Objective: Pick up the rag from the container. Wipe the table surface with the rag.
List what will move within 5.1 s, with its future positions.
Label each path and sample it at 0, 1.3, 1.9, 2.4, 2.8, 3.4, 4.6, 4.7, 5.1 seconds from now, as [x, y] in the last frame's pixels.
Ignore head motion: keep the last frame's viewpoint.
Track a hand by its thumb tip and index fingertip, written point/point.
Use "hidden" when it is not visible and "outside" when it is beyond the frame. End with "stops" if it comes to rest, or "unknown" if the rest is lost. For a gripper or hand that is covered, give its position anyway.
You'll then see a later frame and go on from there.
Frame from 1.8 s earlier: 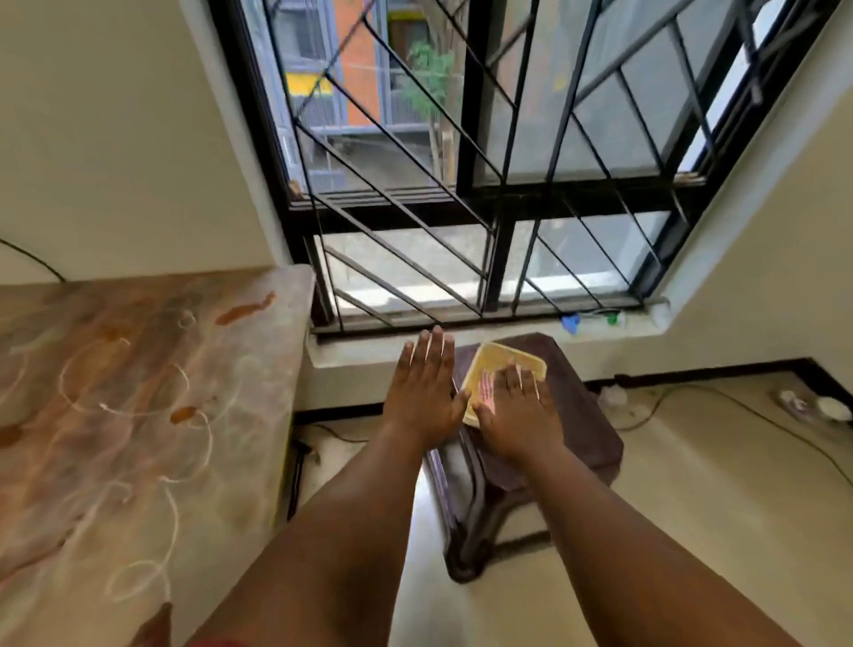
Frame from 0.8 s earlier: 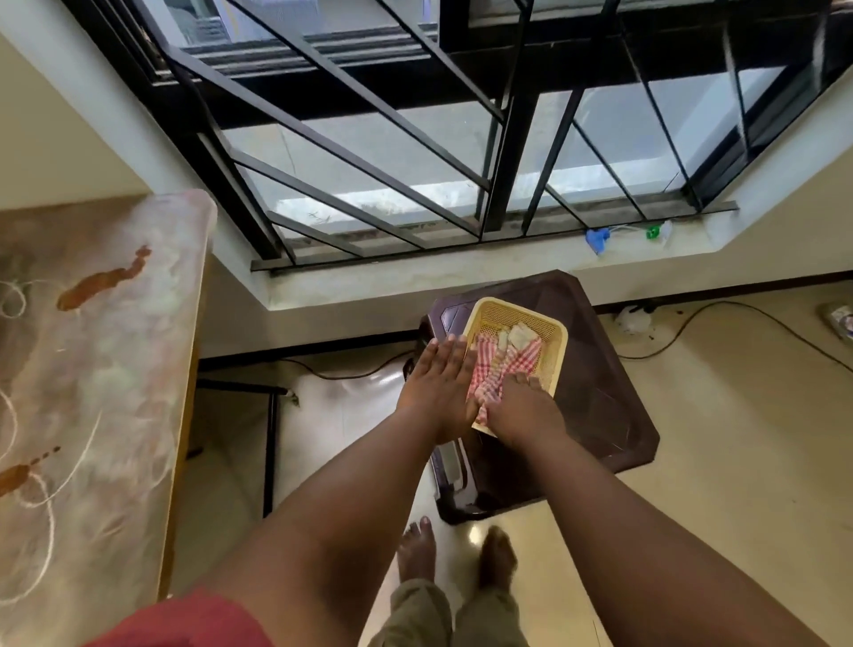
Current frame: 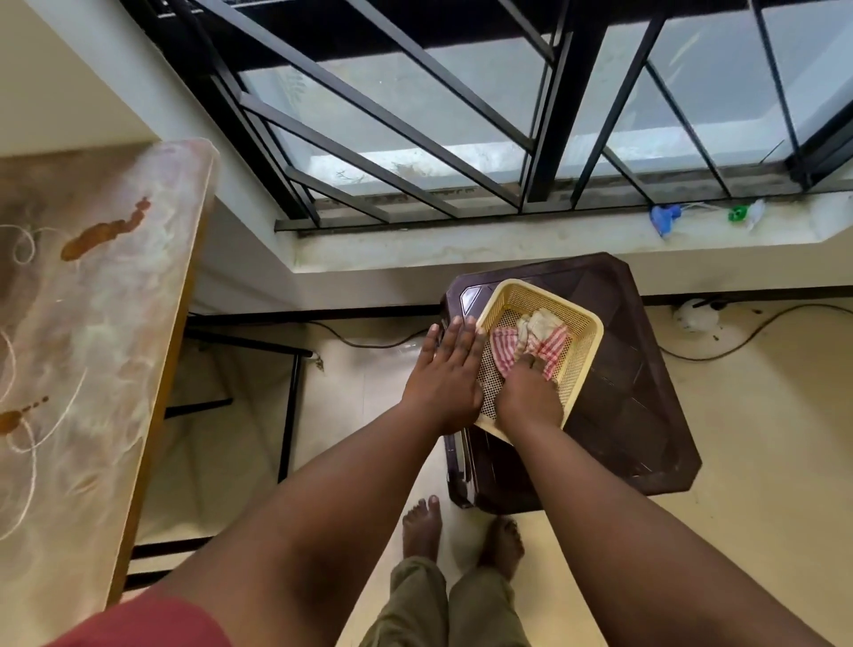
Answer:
red and white checkered rag: [529, 345] outside outside outside outside outside [38, 486] [36, 527] [83, 418]
left hand: [479, 378]/[480, 325] outside outside outside outside outside outside outside outside
right hand: [511, 386]/[531, 352] outside outside outside outside outside [22, 512]/[1, 475] [13, 560]/outside [71, 440]/[60, 412]

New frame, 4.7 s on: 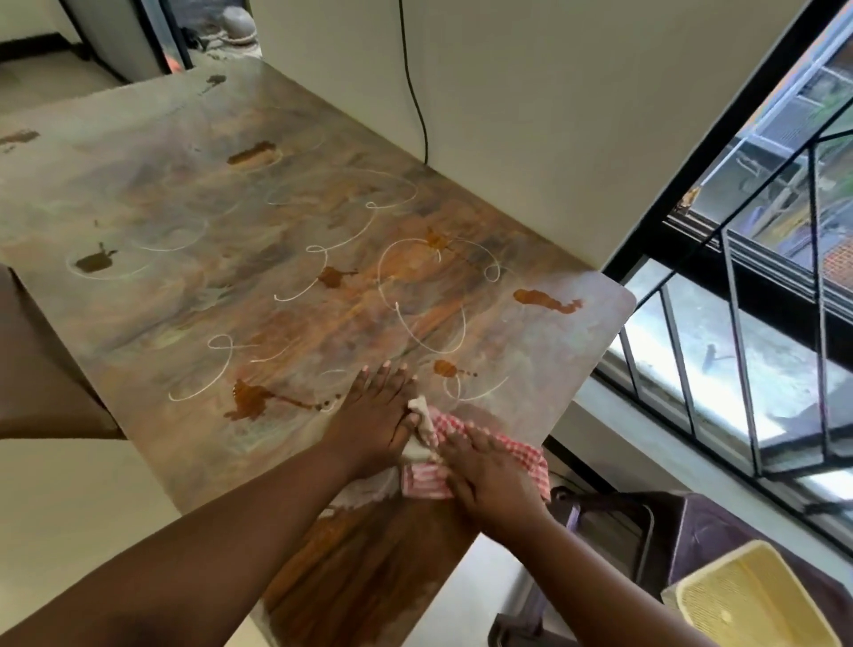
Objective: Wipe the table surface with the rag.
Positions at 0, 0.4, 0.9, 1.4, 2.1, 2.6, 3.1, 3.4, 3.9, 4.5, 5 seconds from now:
red and white checkered rag: [464, 456] [498, 405] [530, 381] [557, 352] [603, 341] [594, 322] [602, 296] [582, 295] [568, 280] [565, 271] [569, 286]
left hand: [414, 410]/[414, 368] [436, 391]/[431, 352] [469, 362]/[461, 324] [495, 352]/[485, 316] [507, 329]/[495, 294] [503, 333]/[487, 296] [509, 322]/[490, 290] [529, 288]/[509, 260] [517, 283]/[500, 255] [492, 280]/[469, 255] [484, 293]/[458, 268]
right hand: [449, 467]/[439, 431] [493, 416]/[484, 390] [529, 397]/[507, 374] [554, 365]/[535, 347] [608, 346]/[592, 334] [605, 328]/[598, 317] [610, 316]/[601, 297] [588, 307]/[564, 292] [575, 287]/[551, 276] [578, 284]/[557, 280] [585, 297]/[556, 291]

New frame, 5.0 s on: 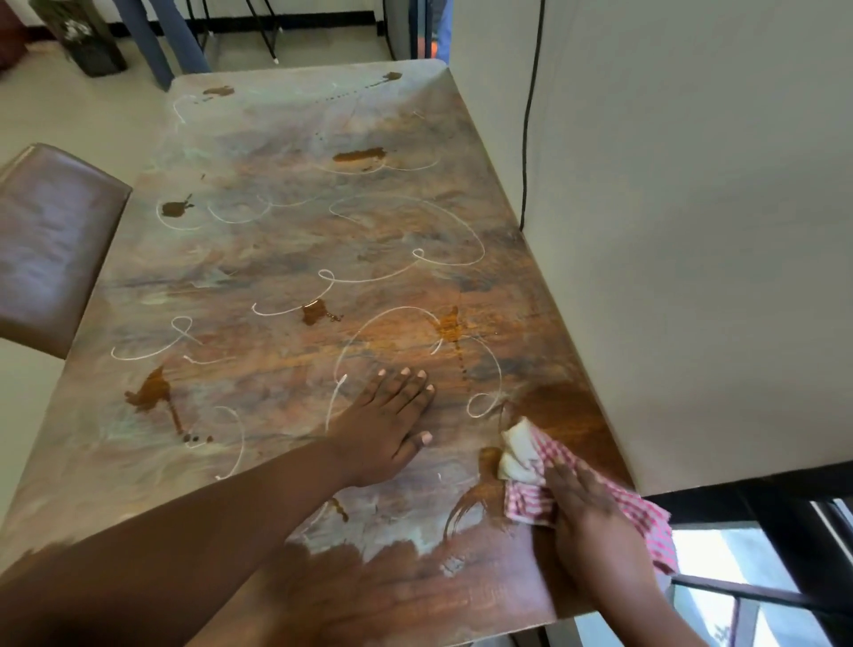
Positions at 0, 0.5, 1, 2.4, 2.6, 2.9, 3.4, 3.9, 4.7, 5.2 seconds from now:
red and white checkered rag: [566, 488] [496, 500] [445, 534] outside [295, 646] outside outside outside [136, 565] [155, 497]
left hand: [429, 428]/[430, 377] [369, 421]/[364, 371] [314, 441]/[323, 385] [220, 522]/[247, 462] [175, 535]/[202, 470] [81, 575]/[114, 505] outside outside/[20, 442] [30, 493]/[102, 429] [34, 488]/[75, 426]
right hand: [572, 522]/[547, 481] [504, 568]/[481, 514] [431, 599]/[423, 532] outside outside/[265, 629] outside outside outside [124, 579]/[121, 530] [144, 501]/[131, 465]

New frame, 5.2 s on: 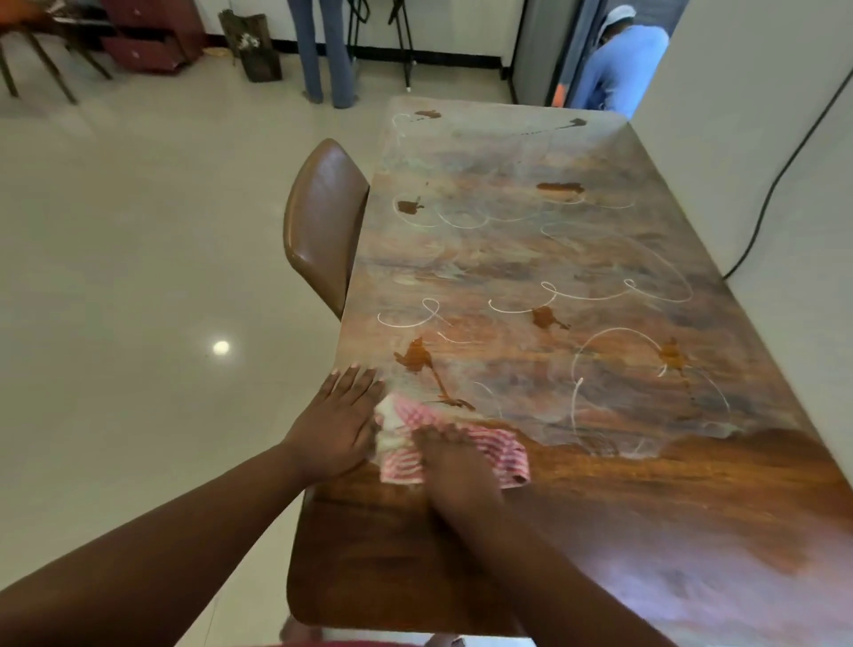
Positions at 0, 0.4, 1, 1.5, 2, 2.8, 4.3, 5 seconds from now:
red and white checkered rag: [440, 446] [448, 423] [386, 403] [410, 407] [387, 386] [393, 410] [537, 408] [587, 392]
left hand: [381, 413]/[384, 372] [317, 421]/[323, 378] [312, 400]/[334, 358] [350, 346]/[367, 296] [352, 321]/[350, 269] [346, 315]/[347, 292] [443, 334]/[447, 291] [521, 334]/[522, 314]
right hand: [434, 447]/[417, 414] [448, 424]/[426, 396] [367, 404]/[367, 381] [396, 406]/[394, 381] [368, 388]/[367, 363] [385, 437]/[372, 402] [535, 424]/[506, 401] [570, 401]/[557, 369]

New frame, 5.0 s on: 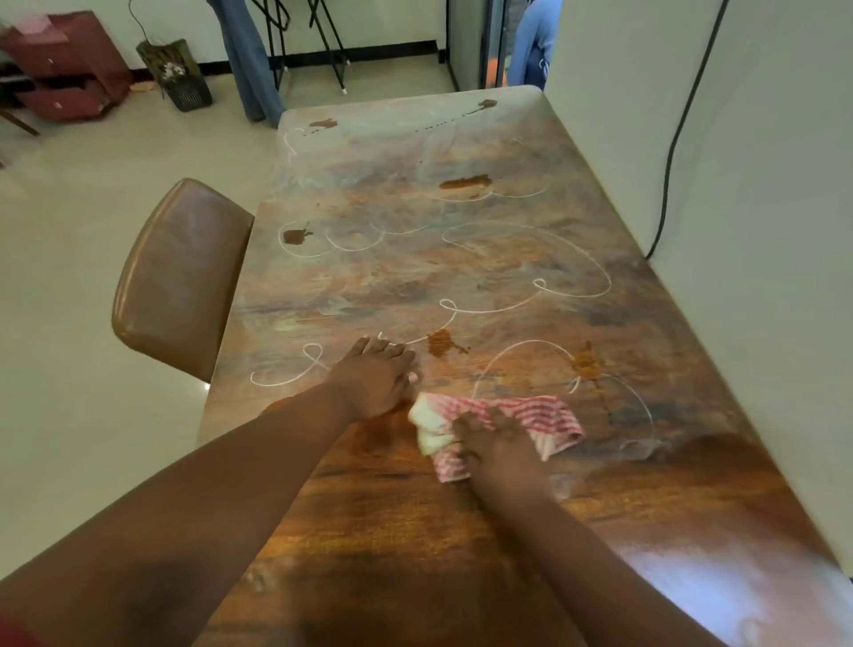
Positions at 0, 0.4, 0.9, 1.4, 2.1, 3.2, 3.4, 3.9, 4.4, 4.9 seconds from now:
red and white checkered rag: [485, 430] [587, 416] [624, 459] [665, 488] [664, 403] [683, 358] [650, 381] [659, 355] [653, 374] [631, 384]
left hand: [407, 372]/[412, 345] [436, 384]/[441, 356] [451, 387]/[457, 353] [499, 400]/[501, 365] [563, 380]/[563, 347] [559, 369]/[550, 331] [554, 366]/[545, 332] [554, 355]/[545, 335] [544, 338]/[531, 310] [508, 350]/[499, 313]
right hand: [465, 444]/[451, 407] [570, 428]/[556, 394] [606, 474]/[592, 438] [661, 508]/[628, 462] [647, 402]/[627, 378] [672, 363]/[665, 368] [633, 375]/[618, 361] [647, 354]/[637, 342] [659, 390]/[636, 366] [637, 405]/[610, 381]

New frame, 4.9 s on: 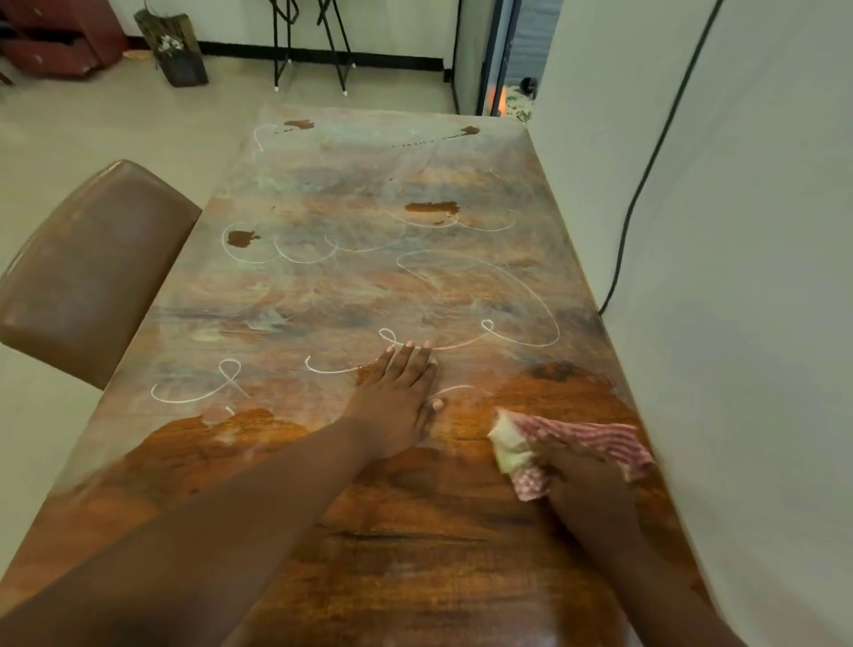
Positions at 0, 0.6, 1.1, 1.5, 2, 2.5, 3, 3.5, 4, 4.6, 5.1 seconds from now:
red and white checkered rag: [557, 448] [485, 415] [438, 410] [373, 420] [280, 432] [154, 467] [50, 555] [45, 570] outside [18, 583] [117, 429]
left hand: [434, 396]/[434, 353] [343, 400]/[337, 345] [290, 400]/[286, 343] [209, 387]/[209, 340] [107, 403]/[125, 345] [81, 426]/[113, 369] [28, 447]/[87, 388] [118, 418]/[168, 370] [126, 436]/[199, 386] [90, 383]/[160, 343] [176, 329]/[223, 302]
right hand: [559, 472]/[537, 441] [465, 423]/[464, 396] [424, 415]/[419, 374] [360, 440]/[349, 403] [270, 455]/[251, 419] [119, 501]/[122, 458] outside/[28, 548] outside/[2, 567] outside [13, 541]/[66, 514] [95, 408]/[132, 393]

